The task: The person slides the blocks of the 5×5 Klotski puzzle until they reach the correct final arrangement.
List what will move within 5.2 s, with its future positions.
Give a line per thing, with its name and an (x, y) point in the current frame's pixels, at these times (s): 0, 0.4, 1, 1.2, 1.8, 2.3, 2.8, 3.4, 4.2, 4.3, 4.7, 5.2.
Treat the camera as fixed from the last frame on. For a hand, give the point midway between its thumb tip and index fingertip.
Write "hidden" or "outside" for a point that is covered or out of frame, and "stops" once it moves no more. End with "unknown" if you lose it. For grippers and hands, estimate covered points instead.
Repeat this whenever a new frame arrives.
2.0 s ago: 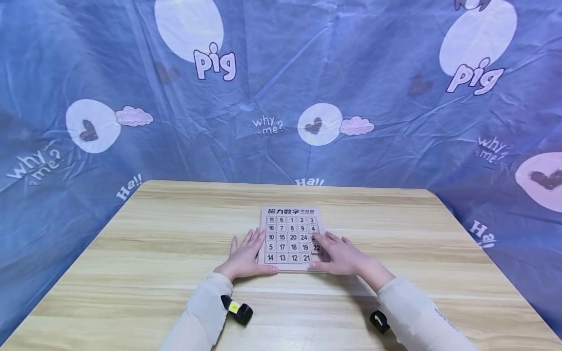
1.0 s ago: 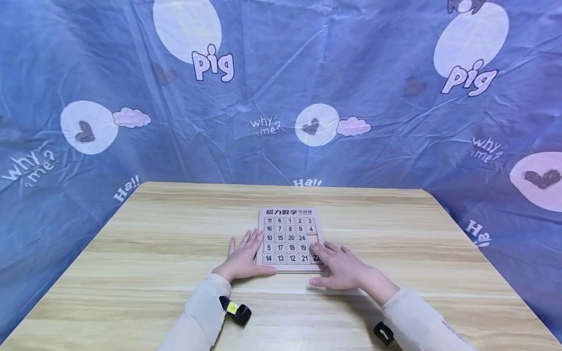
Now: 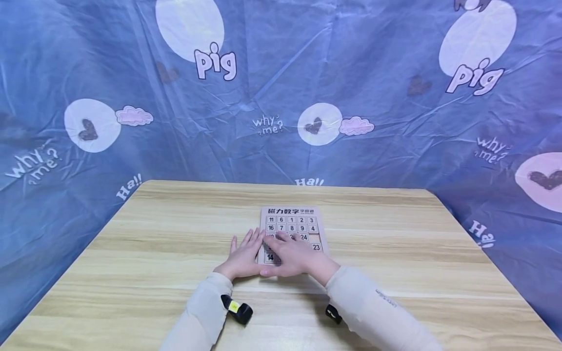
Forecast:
number tile 22: hidden hidden hidden hidden (318, 258) (318, 258) (318, 258) (317, 258) (309, 258) stops
number tile 20: (292, 236) (297, 236) (304, 236) stops
number tile 10: (270, 237) (274, 237) (284, 238) stops
number tile 13: (282, 258) (282, 258) (282, 258) (282, 258) (282, 258) (282, 258) (282, 258) (282, 258) (274, 257) stops
number tile 12: (294, 257) (294, 257) (294, 257) (294, 257) (294, 257) (294, 257) (294, 257) (294, 257) (285, 257) stops
number tile 21: (306, 258) (306, 258) (306, 258) (306, 258) (306, 258) (306, 258) (306, 258) (306, 258) (297, 258) stops

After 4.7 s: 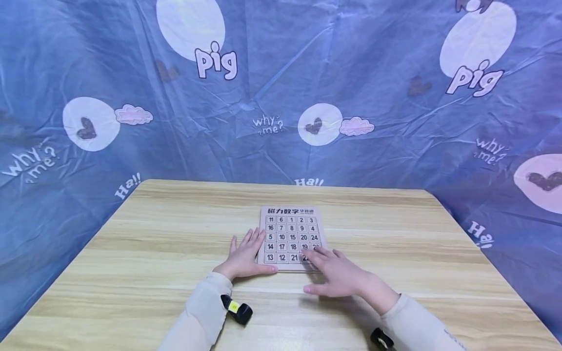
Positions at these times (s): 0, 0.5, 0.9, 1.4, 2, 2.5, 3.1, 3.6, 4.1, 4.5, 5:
number tile 20: (304, 237) (304, 237) (304, 237) (304, 237) (304, 237) (304, 237) (310, 237) (315, 237) stops
number tile 15: (292, 237) (292, 237) (292, 237) (292, 237) (292, 237) hidden hidden (304, 237) stops
number tile 5: (270, 237) (270, 237) (270, 237) (270, 237) (270, 237) (271, 236) (277, 237) (282, 237) stops
right hand: (308, 270) (315, 249) (315, 252) (316, 260) (292, 255) (265, 253) unknown

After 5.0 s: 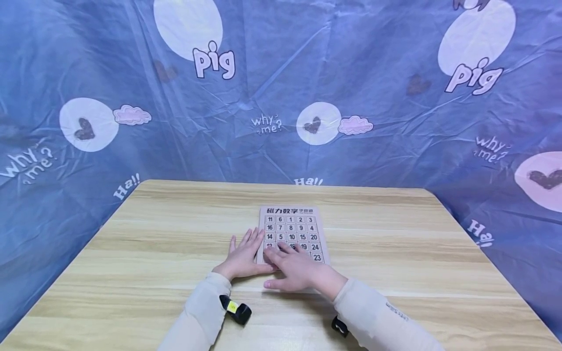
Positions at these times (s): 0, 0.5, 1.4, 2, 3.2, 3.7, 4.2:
number tile 23: (317, 257) (317, 257) (316, 258) hidden (305, 257) stops
number tile 12: (281, 257) (281, 257) (280, 258) hidden (269, 257) stops
number tile 21: (293, 257) (293, 257) (291, 258) hidden (281, 257) stops

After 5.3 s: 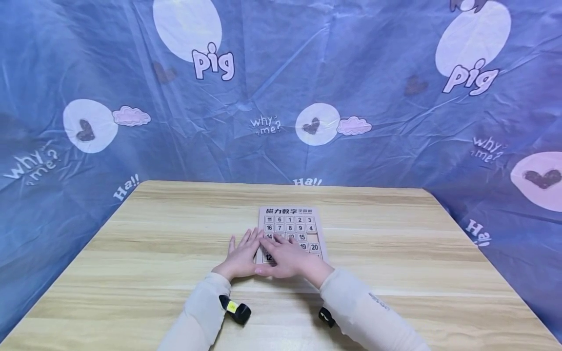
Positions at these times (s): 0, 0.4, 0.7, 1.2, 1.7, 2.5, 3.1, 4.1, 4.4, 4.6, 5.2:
number tile 23: (304, 257) (304, 257) (304, 257) (304, 257) (304, 257) hidden hidden hidden (296, 257) stops
number tile 24: (316, 257) (316, 257) (316, 257) (316, 257) (316, 257) (316, 257) hidden hidden (308, 257) (305, 257) (304, 257)
number tile 21: (280, 257) (280, 257) (280, 257) (280, 257) (280, 257) (280, 257) (280, 257) (274, 257) (272, 257) stops

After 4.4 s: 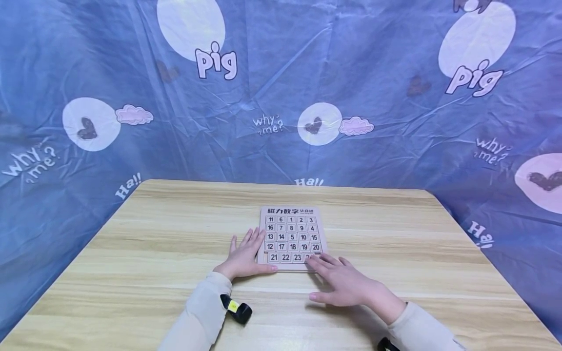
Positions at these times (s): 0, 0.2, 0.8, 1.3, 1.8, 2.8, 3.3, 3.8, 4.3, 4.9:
number tile 20: (316, 247) (316, 247) hidden hidden hidden hidden hidden hidden hidden (318, 258)
number tile 10: (303, 237) (303, 237) (303, 237) (303, 237) (303, 237) (303, 237) (303, 237) (309, 237) (314, 237) (314, 237)
number tile 5: (292, 237) (292, 237) (292, 237) (292, 237) (292, 237) (292, 237) (296, 237) (300, 237) stops
number tile 14: (281, 237) (281, 237) (281, 237) (281, 237) (281, 237) (281, 237) (285, 237) (289, 237) stops
number tile 13: (270, 237) (270, 237) (270, 237) (270, 237) (270, 237) (270, 237) (274, 237) (278, 237) stops

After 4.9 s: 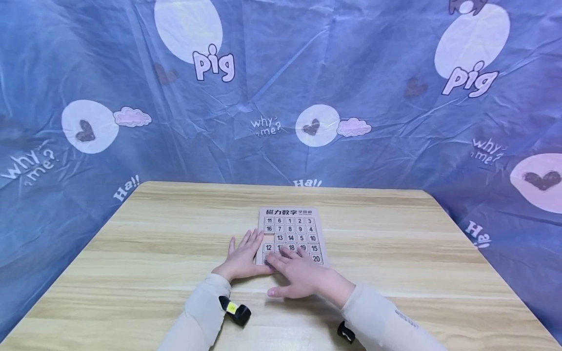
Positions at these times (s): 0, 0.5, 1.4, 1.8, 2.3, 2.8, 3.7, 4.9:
number tile 23: (292, 258) (292, 258) (292, 258) (292, 258) (292, 258) (286, 258) (280, 258) (280, 258)
number tile 22: (280, 258) (280, 258) (280, 258) (280, 258) (280, 258) (274, 258) (268, 258) (268, 258)
number tile 24: (304, 258) (304, 258) (304, 258) (304, 258) (304, 258) (298, 258) (292, 258) (292, 258)
number tile 20: (316, 258) (316, 258) (316, 258) (316, 258) (315, 259) (310, 259) (304, 258) (304, 258)

